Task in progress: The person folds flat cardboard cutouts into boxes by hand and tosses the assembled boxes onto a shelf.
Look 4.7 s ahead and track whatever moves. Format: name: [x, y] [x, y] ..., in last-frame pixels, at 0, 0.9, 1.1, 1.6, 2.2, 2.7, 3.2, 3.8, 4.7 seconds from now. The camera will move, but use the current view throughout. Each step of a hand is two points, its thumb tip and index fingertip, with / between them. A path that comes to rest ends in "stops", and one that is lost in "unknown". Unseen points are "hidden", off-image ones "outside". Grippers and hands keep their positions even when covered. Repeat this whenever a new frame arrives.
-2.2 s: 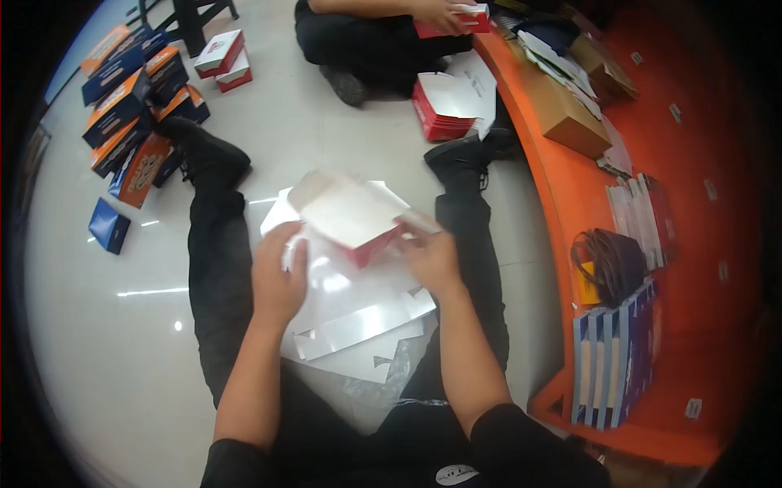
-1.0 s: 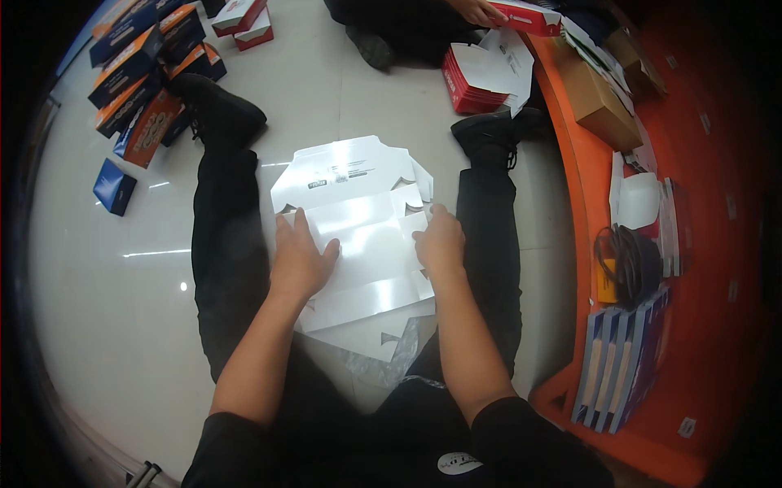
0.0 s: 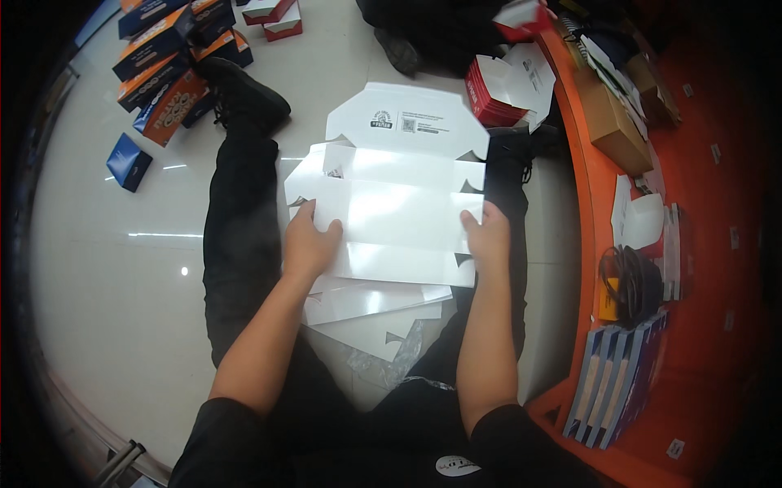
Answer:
red and white cardboard box: [401, 201] [339, 205] [339, 202] [353, 195] [349, 184] [370, 195] [358, 205] [365, 202] [364, 201]
left hand: [337, 222]/[308, 199] [349, 186]/[359, 181] [343, 175]/[356, 170] [374, 208]/[380, 186] [396, 233]/[401, 204] [361, 244]/[369, 237] [361, 221]/[360, 205] [366, 223]/[371, 200] [372, 226]/[381, 204]
right hand: [464, 209]/[467, 201] [400, 261]/[414, 196] [409, 240]/[417, 211] [380, 237]/[385, 219] [399, 217]/[403, 199] [464, 205]/[470, 176] [406, 231]/[421, 212] [405, 226]/[414, 219] [395, 234]/[398, 222]

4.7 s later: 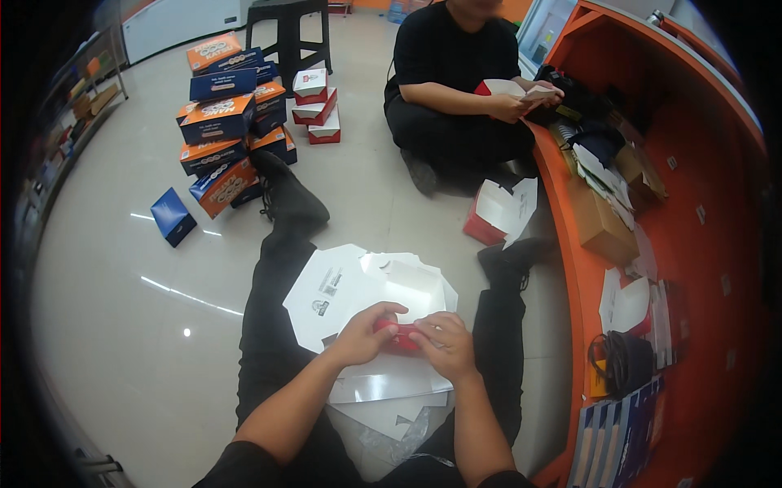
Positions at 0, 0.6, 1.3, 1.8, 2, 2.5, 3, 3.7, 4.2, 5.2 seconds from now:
red and white cardboard box: [391, 305] [401, 301] [396, 304] [391, 300] [394, 303] [401, 302] [405, 296] [416, 304] [426, 294] [404, 310]
left hand: [395, 325]/[404, 309] [394, 325]/[401, 299] [377, 333]/[377, 332] [368, 321]/[370, 308] [377, 326]/[380, 321] [381, 332]/[388, 332] [398, 337]/[411, 310] [385, 337]/[383, 290] [387, 328]/[363, 273] [392, 337]/[396, 306]
right hand: [414, 333]/[417, 323] [422, 330]/[425, 322] [398, 345]/[392, 339] [406, 337]/[403, 332] [403, 337]/[399, 334] [403, 339]/[401, 334] [414, 329]/[416, 321] [493, 303]/[492, 291] [494, 300]/[475, 290] [428, 320]/[443, 303]

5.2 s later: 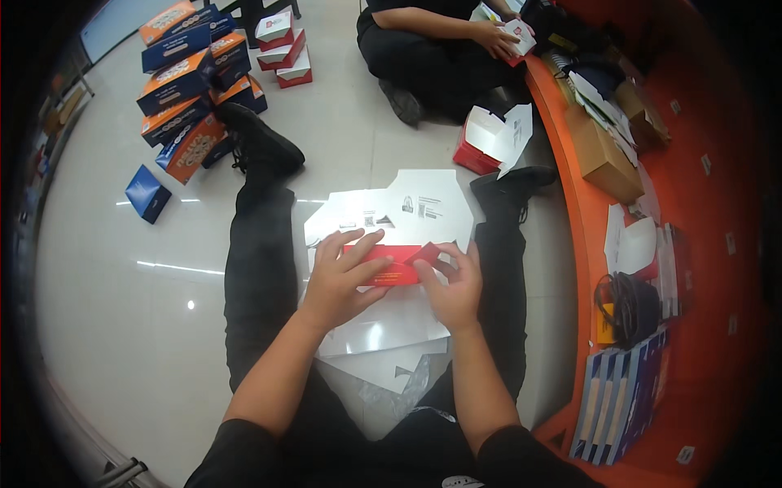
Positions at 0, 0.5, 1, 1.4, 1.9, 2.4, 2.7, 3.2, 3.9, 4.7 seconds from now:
red and white cardboard box: [397, 250] [359, 242] [414, 228] [734, 296] [680, 361] stops
red and white cardboard box: [379, 311] [379, 311] [379, 311] [379, 311] [381, 276] [385, 278] [388, 281] [391, 298] [374, 299] [395, 431]
left hand: [381, 283]/[382, 248] [372, 287]/[375, 274] [361, 268]/[347, 227] [328, 267]/[305, 236] [355, 291]/[317, 251] [348, 306]/[312, 280] [348, 304]/[317, 273] [340, 290]/[335, 275] [367, 298]/[355, 289] [424, 338]/[428, 326]
right hand: [418, 261]/[434, 241] [392, 273]/[398, 250] [488, 266]/[493, 250] [484, 261]/[501, 234] [419, 274]/[432, 259] [422, 276]/[431, 264] [425, 278]/[429, 273] [428, 276]/[427, 273] [419, 290]/[417, 277] [455, 416]/[454, 412]

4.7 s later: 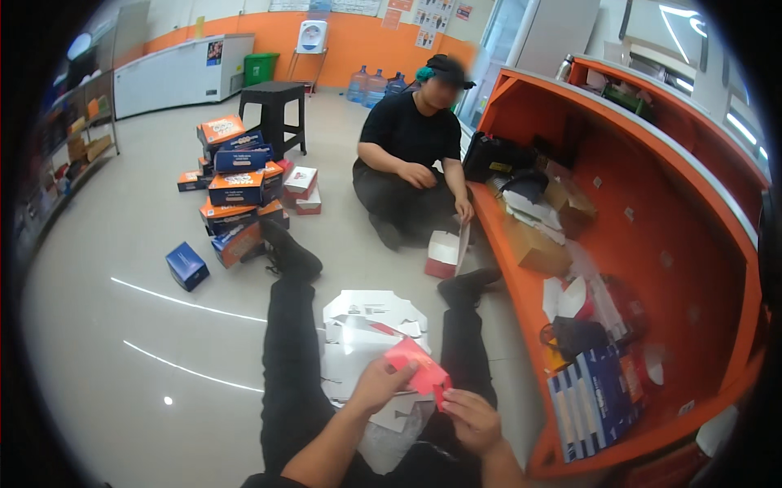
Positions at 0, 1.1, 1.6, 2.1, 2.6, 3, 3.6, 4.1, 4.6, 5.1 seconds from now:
red and white cardboard box: [409, 364] [424, 373] [424, 361] [453, 393] [469, 420] [473, 411] [477, 405] [474, 407] [481, 399] [481, 384]
left hand: [417, 358]/[419, 358] [451, 407]/[460, 387] [452, 403]/[460, 378] [446, 416]/[454, 401] [445, 453]/[451, 450] [440, 418]/[439, 415] [448, 426]/[448, 422] [450, 428]/[450, 426] [427, 421]/[432, 405] [433, 418]/[444, 411]
right hand: [447, 410]/[445, 399] [459, 428]/[461, 421] [458, 423]/[462, 417] [462, 412]/[477, 385] [510, 383]/[492, 387] [477, 427]/[488, 410] [478, 431]/[480, 421] [473, 433]/[473, 423] [486, 426]/[488, 419] [454, 428]/[454, 423]

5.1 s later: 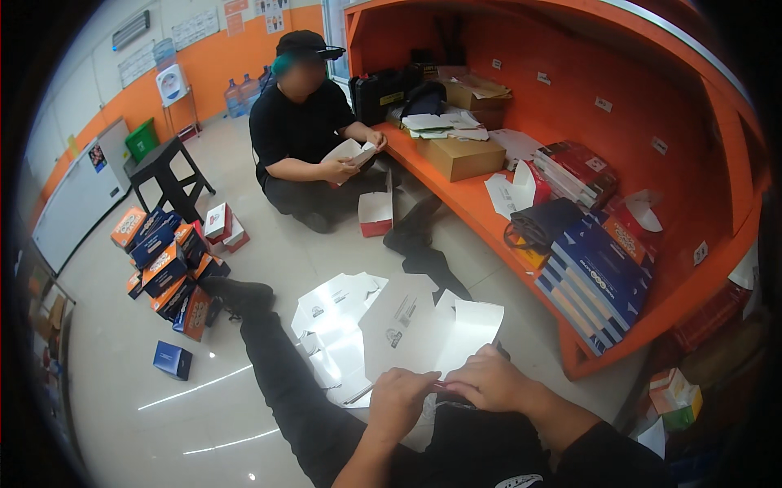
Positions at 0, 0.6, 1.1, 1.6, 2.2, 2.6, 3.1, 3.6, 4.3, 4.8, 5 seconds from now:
red and white cardboard box: [446, 338] [453, 341] [448, 337] [453, 344] [450, 339] [439, 328] [451, 341] [435, 360] [442, 350] [639, 187] [638, 215]
red and white cardboard box: [338, 332] [338, 332] [338, 332] [338, 332] [338, 332] [338, 332] [338, 332] [338, 332] [338, 332] [338, 332] [357, 334]
left hand: [429, 384]/[434, 373] [443, 385]/[443, 365] [449, 383]/[444, 360] [423, 370]/[428, 364] [422, 379]/[418, 344] [414, 365]/[409, 348] [433, 373]/[394, 338] [434, 390]/[433, 361] [422, 378]/[379, 331] [349, 367]/[307, 361] [359, 367]/[316, 364]
right hand: [452, 386]/[450, 380] [455, 381]/[452, 376] [458, 368]/[453, 355] [450, 376]/[444, 358] [456, 356]/[456, 319] [528, 294]/[511, 284] [480, 332]/[481, 324] [445, 355]/[449, 337] [462, 368]/[457, 327] [483, 311]/[495, 285] [405, 332]/[412, 320]

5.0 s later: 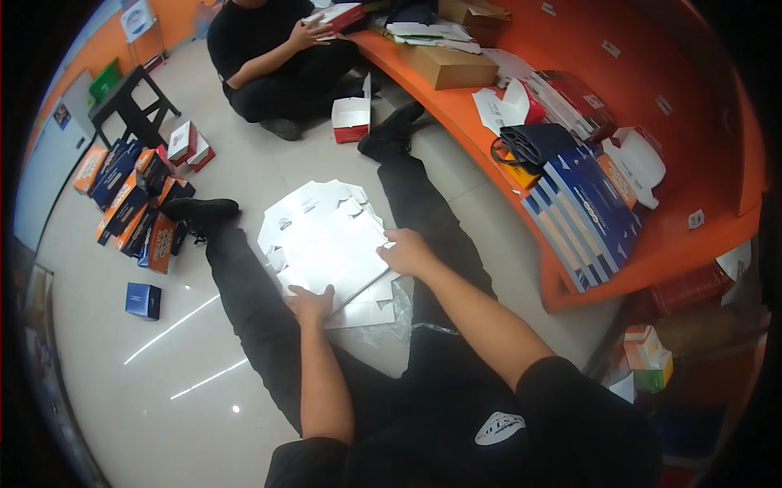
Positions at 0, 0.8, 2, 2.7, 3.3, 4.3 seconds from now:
red and white cardboard box: [328, 248] [326, 241] [280, 269] [212, 289] [187, 301] [294, 314]
left hand: [330, 284]/[286, 283] [334, 284]/[292, 285] [279, 268]/[310, 255] [320, 274]/[325, 245] [351, 285]/[344, 256] [413, 329]/[404, 266]
right hand: [380, 245]/[388, 231] [390, 252]/[396, 240] [352, 323]/[326, 317] [386, 310]/[366, 297] [384, 300]/[368, 280] [435, 219]/[429, 215]

